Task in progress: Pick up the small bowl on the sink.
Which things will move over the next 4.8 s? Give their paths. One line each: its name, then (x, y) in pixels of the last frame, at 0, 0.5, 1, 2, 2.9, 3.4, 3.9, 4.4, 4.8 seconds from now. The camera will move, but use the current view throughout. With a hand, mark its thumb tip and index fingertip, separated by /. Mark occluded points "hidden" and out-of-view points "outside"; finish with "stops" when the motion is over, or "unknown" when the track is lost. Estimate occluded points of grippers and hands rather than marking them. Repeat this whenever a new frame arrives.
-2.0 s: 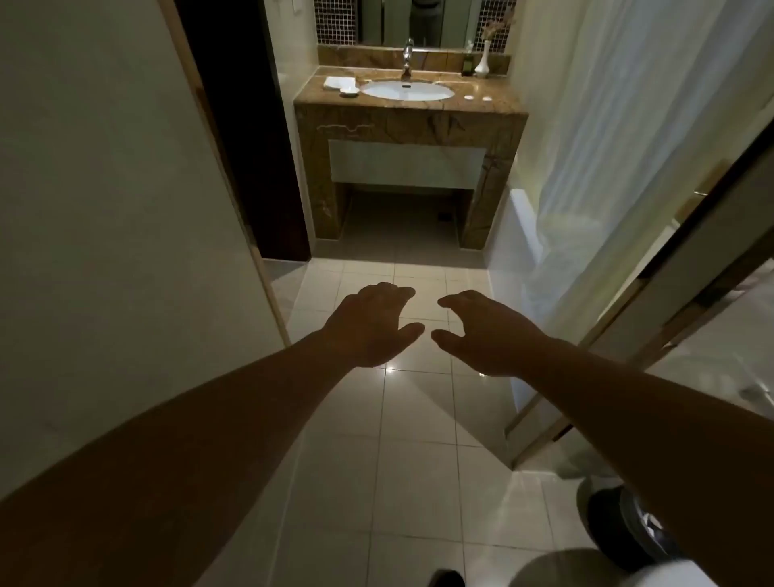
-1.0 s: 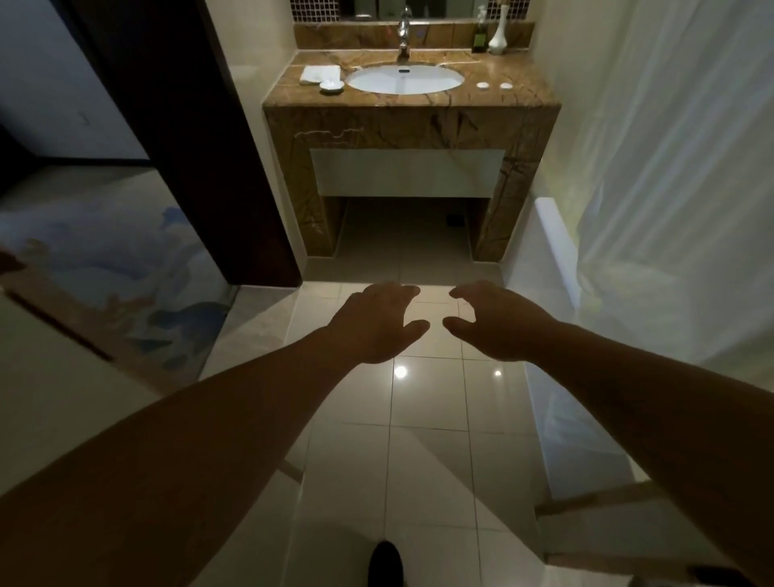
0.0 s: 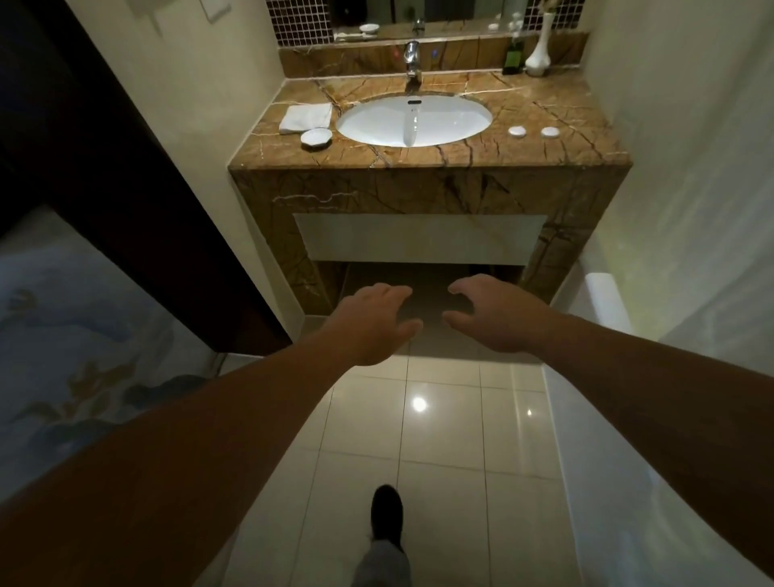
small white bowl: (317, 138) (317, 138) (317, 138) (317, 138) (317, 138) (324, 138) (339, 120) (367, 112) (388, 105)
left hand: (419, 320)/(408, 282) (409, 199)/(402, 176) (417, 141)/(408, 129) (398, 100)/(393, 95) (334, 131)/(319, 116) (332, 146)/(320, 123) (345, 124)/(336, 104) (371, 115)/(384, 92) (390, 111)/(387, 84)
right hand: (440, 314)/(449, 281) (415, 193)/(424, 174) (429, 131)/(433, 125) (405, 92)/(408, 90) (349, 109)/(348, 110) (348, 111)/(348, 111) (358, 105)/(359, 106) (404, 91)/(407, 94) (405, 90)/(407, 97)

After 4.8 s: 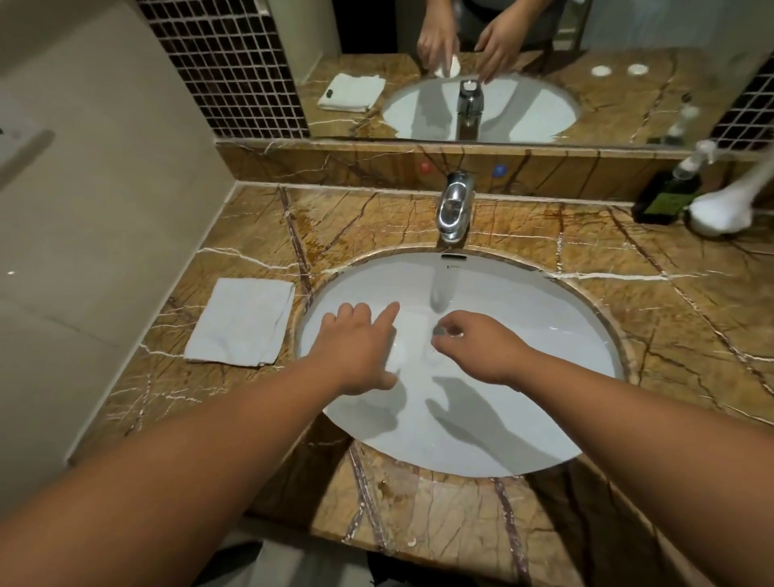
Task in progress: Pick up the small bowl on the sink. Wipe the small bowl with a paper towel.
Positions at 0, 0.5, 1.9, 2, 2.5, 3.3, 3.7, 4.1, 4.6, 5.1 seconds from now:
small white bowl: (395, 351) (348, 332) (351, 309) (355, 302) (349, 302) (352, 295) (358, 298) (359, 307) stops
white paper towel: (242, 321) (242, 321) (315, 317) (322, 311) (325, 304) (330, 298) (344, 288) (344, 304) (348, 305) (354, 307)
left hand: (398, 373)/(397, 295) (367, 356)/(349, 287) (322, 309)/(319, 295) (325, 299)/(322, 287) (321, 291)/(321, 280) (323, 285)/(324, 277) (333, 294)/(337, 287) (337, 307)/(346, 295) (342, 297)/(355, 288) (349, 292)/(362, 281)
right hand: (433, 335)/(438, 322) (371, 338)/(365, 329) (359, 300)/(340, 300) (359, 294)/(341, 293) (354, 300)/(334, 299) (360, 296)/(344, 298) (365, 304)/(348, 306) (376, 314)/(354, 313) (378, 313)/(354, 310) (372, 308)/(349, 307)

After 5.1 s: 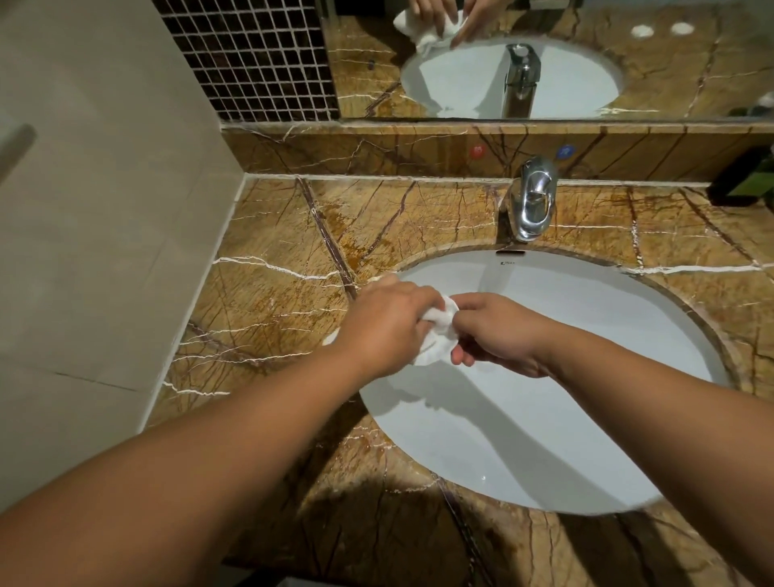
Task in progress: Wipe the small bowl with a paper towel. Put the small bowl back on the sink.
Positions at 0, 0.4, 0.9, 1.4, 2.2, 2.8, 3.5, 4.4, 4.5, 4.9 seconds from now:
small white bowl: (445, 329) (444, 323) (433, 319) (409, 316) (511, 362) (636, 315) (636, 250) (626, 220) stops
white paper towel: (432, 329) (430, 322) (373, 323) (325, 318) (276, 337) stops
left hand: (430, 313)/(442, 298) (426, 304)/(436, 291) (378, 299)/(388, 298) (310, 335)/(320, 322) (493, 318)/(506, 325) (595, 313)/(609, 309) (600, 245)/(614, 248) (598, 216)/(608, 225) (601, 218)/(606, 222) (620, 230)/(617, 243)
right hand: (456, 330)/(427, 330) (459, 328)/(425, 322) (464, 319)/(436, 307) (439, 315)/(416, 305) (556, 350)/(508, 338) (687, 326)/(674, 319) (682, 241)/(666, 244) (664, 210)/(653, 211) (667, 209)/(651, 212) (724, 234)/(712, 254)

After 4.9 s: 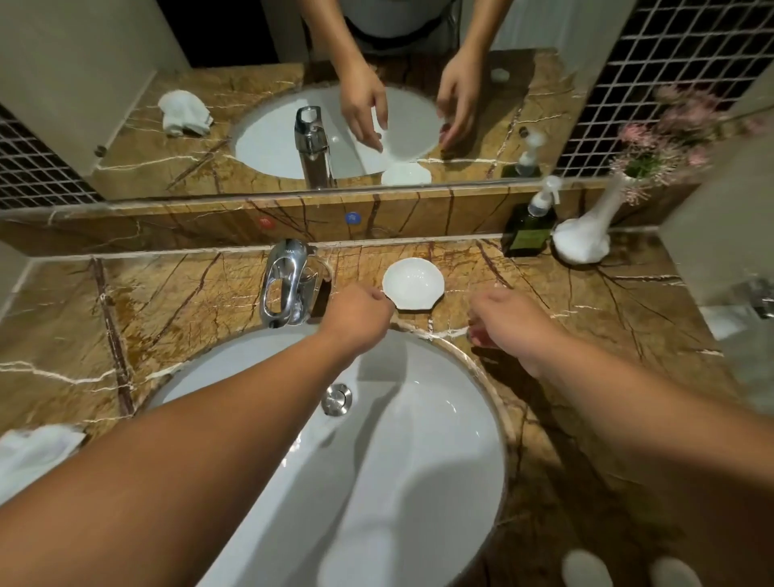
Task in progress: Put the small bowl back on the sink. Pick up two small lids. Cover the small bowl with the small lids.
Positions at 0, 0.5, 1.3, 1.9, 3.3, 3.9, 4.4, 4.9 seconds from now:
small round white lid: (587, 571) (587, 571) (587, 571) (594, 574) (520, 515) (391, 365) (397, 321) (417, 284)
small round white lid: (675, 575) (675, 575) (675, 575) (675, 575) (618, 511) (474, 377) (458, 328) (464, 305)
left hand: (382, 305)/(387, 316) (466, 417)/(466, 433) (590, 553)/(587, 549) outside/(592, 542) (532, 540)/(522, 480) (395, 378)/(392, 332) (401, 329)/(389, 314) (422, 288)/(412, 278)
right hand: (473, 303)/(469, 322) (577, 437)/(568, 459) outside/(685, 561) (709, 583)/(680, 545) (609, 540)/(604, 483) (463, 394)/(464, 348) (450, 339)/(451, 300) (456, 312)/(454, 278)

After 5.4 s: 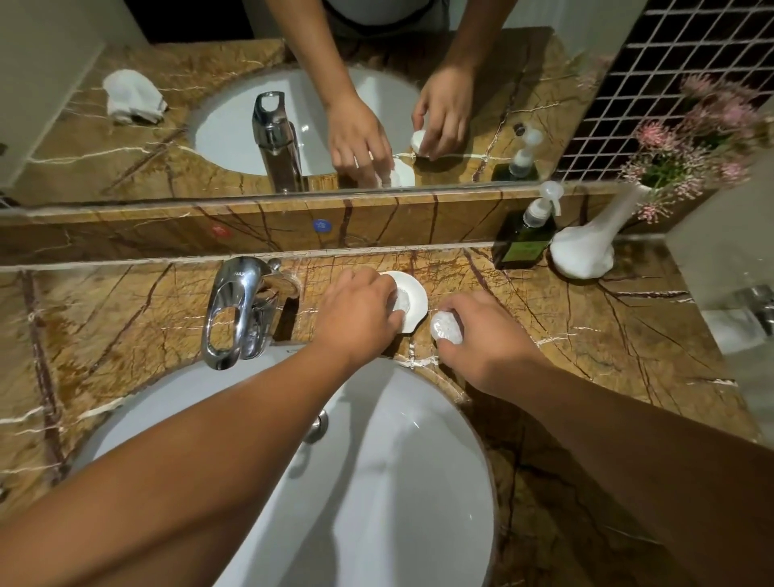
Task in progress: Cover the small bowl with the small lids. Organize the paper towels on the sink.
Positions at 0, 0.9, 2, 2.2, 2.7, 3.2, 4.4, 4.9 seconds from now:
small round white lid: (445, 328) (386, 294) (391, 298) stops
left hand: (402, 306)/(391, 296) (354, 312)/(354, 284) (368, 341)/(363, 304) (360, 375)/(355, 331) (187, 582)/(199, 510) outside/(98, 559) outside outside
right hand: (437, 336)/(437, 299) (386, 306)/(383, 270) (397, 326)/(397, 290) (394, 361)/(392, 318) (235, 571)/(251, 496) outside/(138, 541) outside outside

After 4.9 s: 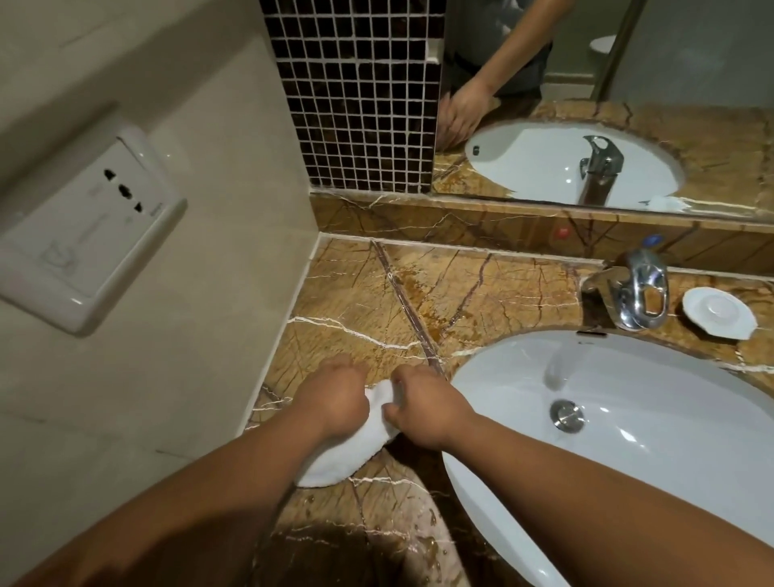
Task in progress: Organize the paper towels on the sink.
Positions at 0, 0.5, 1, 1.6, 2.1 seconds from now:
white paper towel: (359, 436) (354, 437) (367, 413) (373, 410) (377, 417)
left hand: (354, 391)/(363, 374) (366, 376)/(363, 377) (350, 370)/(356, 341) (337, 392)/(358, 370) (360, 422)/(374, 394)
right hand: (385, 403)/(395, 379) (388, 416)/(395, 401) (402, 378)/(412, 356) (402, 414)/(405, 372) (407, 432)/(395, 395)

